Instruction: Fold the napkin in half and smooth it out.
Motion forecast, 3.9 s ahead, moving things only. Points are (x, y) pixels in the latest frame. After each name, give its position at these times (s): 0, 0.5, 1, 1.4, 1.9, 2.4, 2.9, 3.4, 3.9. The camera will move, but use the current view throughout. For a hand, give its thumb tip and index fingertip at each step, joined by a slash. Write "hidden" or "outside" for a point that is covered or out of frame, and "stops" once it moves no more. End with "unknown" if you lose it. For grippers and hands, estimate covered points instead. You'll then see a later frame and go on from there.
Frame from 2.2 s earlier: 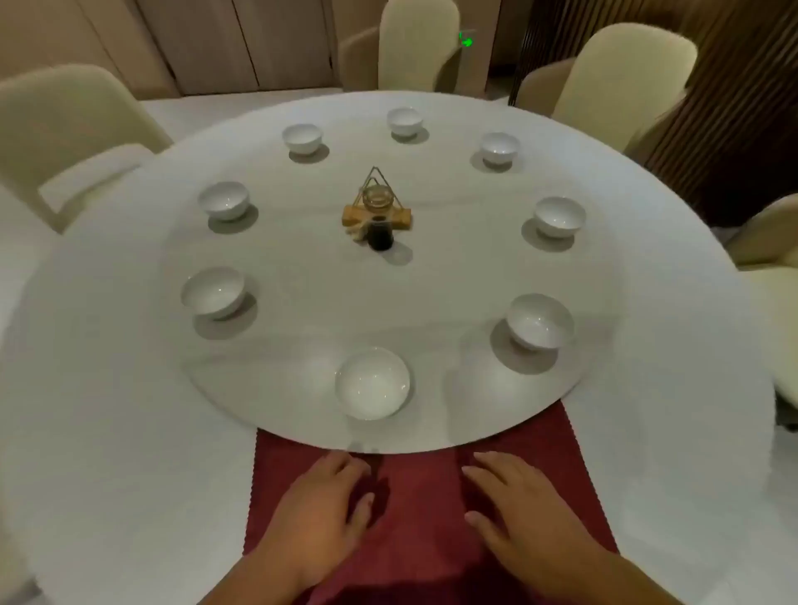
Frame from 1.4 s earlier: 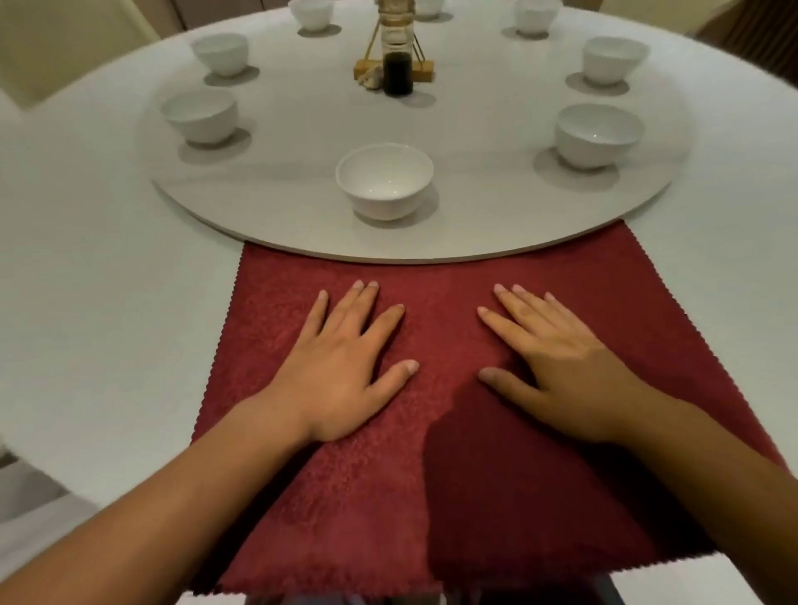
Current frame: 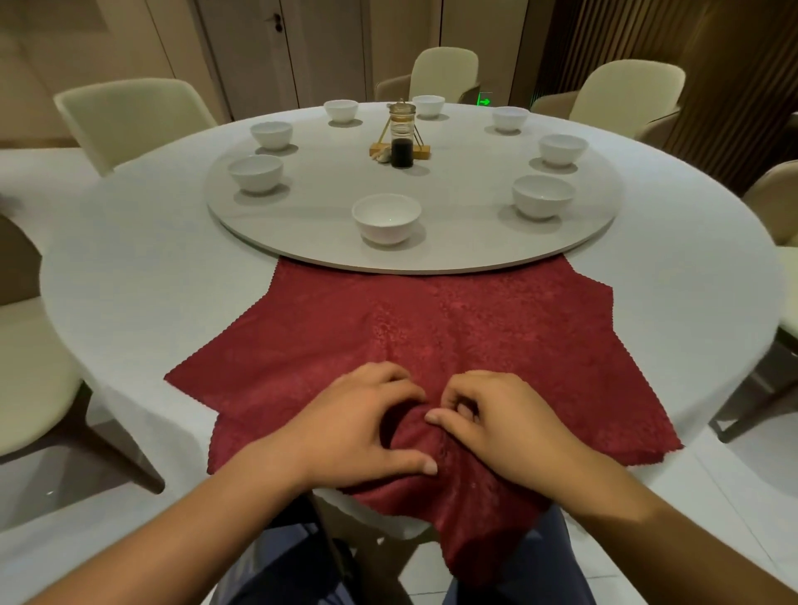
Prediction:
left hand: (441, 467)/(434, 392) (419, 465)/(408, 453) (413, 388)/(394, 407) (413, 342)/(383, 349) (387, 329)/(375, 329) (409, 375)/(416, 341) (417, 381)/(419, 333) (408, 327)/(406, 301) (431, 350)/(427, 313)
right hand: (424, 417)/(445, 417) (473, 461)/(480, 463) (486, 410)/(497, 422) (465, 371)/(474, 358) (456, 380)/(450, 342) (477, 293)/(483, 295) (435, 367)/(429, 327) (432, 357)/(432, 319) (443, 357)/(442, 320)

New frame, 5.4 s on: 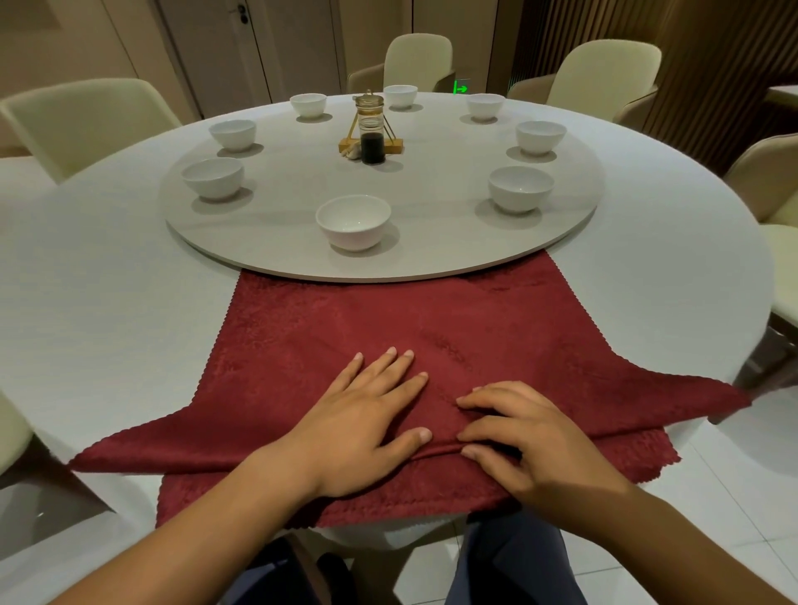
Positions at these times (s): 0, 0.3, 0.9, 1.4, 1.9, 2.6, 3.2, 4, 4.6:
dark red cloth napkin: (430, 380) (435, 385) (434, 385) (421, 383) (410, 382) (399, 395) (367, 387) (411, 380) (440, 372)
left hand: (429, 429)/(429, 366) (428, 428)/(429, 364) (427, 429)/(425, 359) (524, 418)/(516, 358) (518, 391)/(509, 352) (403, 469)/(389, 391) (197, 431)/(200, 375) (419, 451)/(415, 442) (449, 429)/(443, 432)
right hand: (463, 446)/(456, 438) (463, 445)/(454, 432) (578, 408)/(559, 353) (587, 401)/(563, 353) (581, 385)/(569, 378) (416, 436)/(428, 418) (407, 455)/(428, 420) (497, 463)/(491, 444) (595, 444)/(581, 423)

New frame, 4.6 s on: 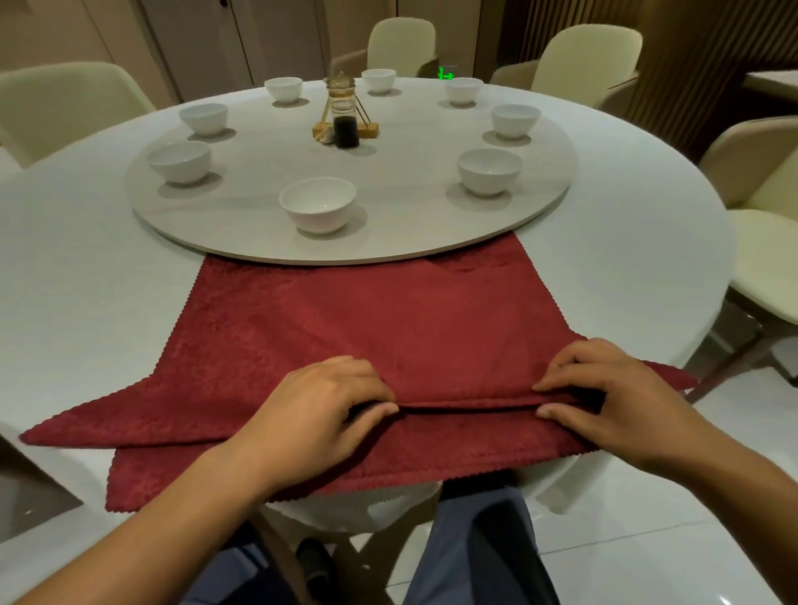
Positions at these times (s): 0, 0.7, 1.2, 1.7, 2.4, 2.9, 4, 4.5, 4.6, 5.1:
dark red cloth napkin: (393, 349) (402, 386) (378, 365) (354, 365) (347, 364) (340, 368) (334, 389) (333, 394) (343, 394) (354, 393)
left hand: (398, 404)/(396, 408) (350, 434)/(338, 450) (396, 463)/(388, 409) (387, 451)/(400, 406) (386, 430)/(415, 365) (405, 435)/(397, 370) (344, 520)/(362, 485) (408, 480)/(422, 450) (407, 485)/(431, 460) (392, 492)/(411, 469)
right hand: (541, 416)/(531, 397) (635, 317)/(632, 315) (468, 269)/(473, 276) (410, 267)/(454, 266) (409, 280)/(428, 281) (418, 413)/(406, 380) (386, 498)/(381, 466) (449, 427)/(443, 433) (466, 428)/(462, 432) (419, 513)/(432, 486)

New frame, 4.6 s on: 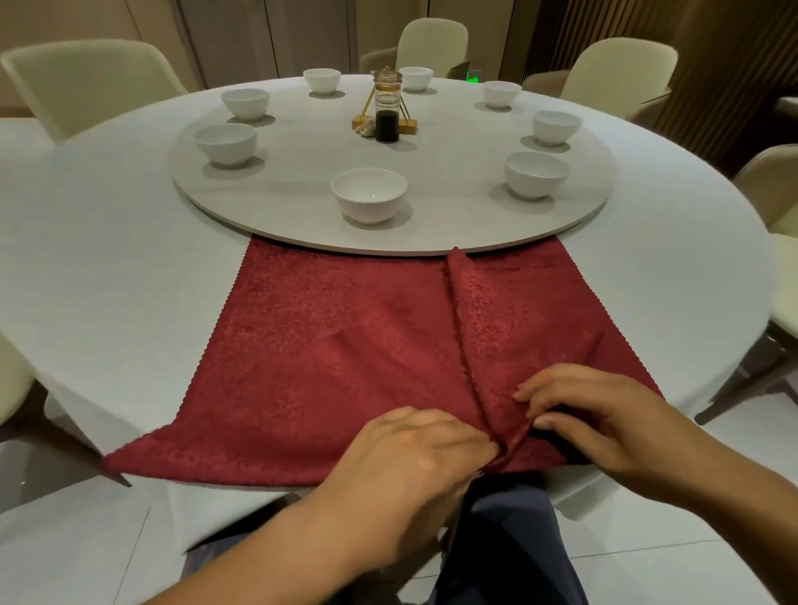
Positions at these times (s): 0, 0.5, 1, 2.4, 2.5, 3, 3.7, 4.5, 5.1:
dark red cloth napkin: (405, 380) (418, 380) (439, 380) (500, 348) (501, 350) (509, 348) (495, 355) (506, 358) (502, 356)
left hand: (470, 475)/(496, 452) (458, 480)/(473, 459) (394, 436)/(396, 422) (438, 298)/(411, 274) (431, 300)/(410, 276) (526, 374)/(525, 349) (460, 404)/(484, 359) (503, 431)/(512, 399) (554, 438)/(542, 425)
right hand: (531, 422)/(527, 426) (486, 502)/(496, 477) (489, 455)/(509, 477) (564, 420)/(564, 422) (565, 423)/(560, 420) (555, 407)/(534, 394) (555, 427)/(543, 412) (580, 472)/(563, 431) (590, 444)/(573, 431)

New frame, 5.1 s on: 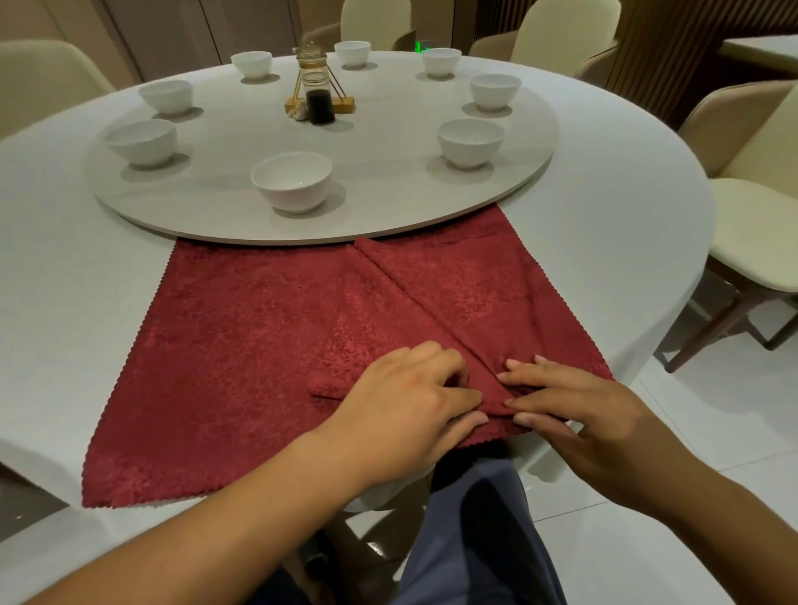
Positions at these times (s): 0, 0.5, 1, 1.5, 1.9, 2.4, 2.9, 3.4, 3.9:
dark red cloth napkin: (430, 334) (410, 339) (392, 358) (382, 343) (384, 323) (370, 322) (384, 305) (378, 309) (385, 305)
left hand: (483, 412)/(476, 399) (407, 393)/(418, 370) (326, 348)/(335, 363) (325, 297)/(313, 280) (309, 290)/(323, 282) (331, 385)/(343, 354) (328, 322)/(333, 317) (325, 329)/(335, 320) (335, 294)/(315, 301)
right hand: (519, 413)/(506, 402) (447, 391)/(444, 384) (468, 358)/(459, 366) (421, 280)/(420, 267) (431, 263)/(413, 266) (433, 413)/(425, 377) (439, 312)/(452, 304) (439, 336)/(429, 317) (431, 289)/(454, 294)

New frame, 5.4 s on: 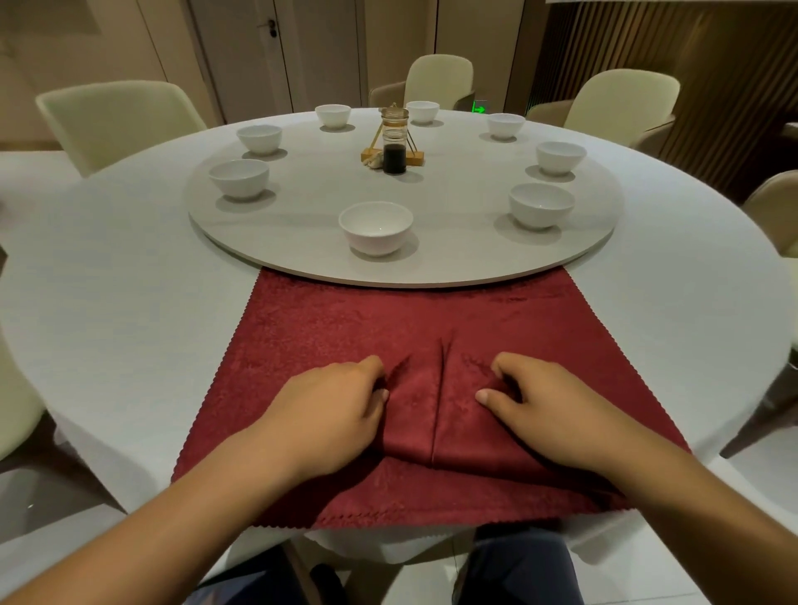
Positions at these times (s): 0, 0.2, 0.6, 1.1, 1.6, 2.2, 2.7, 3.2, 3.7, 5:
dark red cloth napkin: (439, 412) (439, 405) (440, 403) (449, 406) (449, 407) (457, 413) (452, 401) (447, 396) (443, 395) (466, 393)
left hand: (390, 386)/(373, 391) (392, 377)/(382, 374) (396, 382)/(388, 368) (437, 400)/(441, 377) (448, 426)/(456, 361) (447, 427)/(450, 363) (466, 416)/(448, 363) (424, 469)/(432, 412) (352, 433)/(340, 358) (455, 446)/(465, 417)
right hand: (477, 389)/(506, 397) (479, 379)/(501, 386) (472, 381)/(494, 374) (468, 378)/(494, 367) (476, 386)/(480, 347) (544, 506)/(549, 446) (486, 442)/(469, 401) (447, 446)/(440, 423) (447, 442)/(440, 429) (552, 442)/(548, 447)

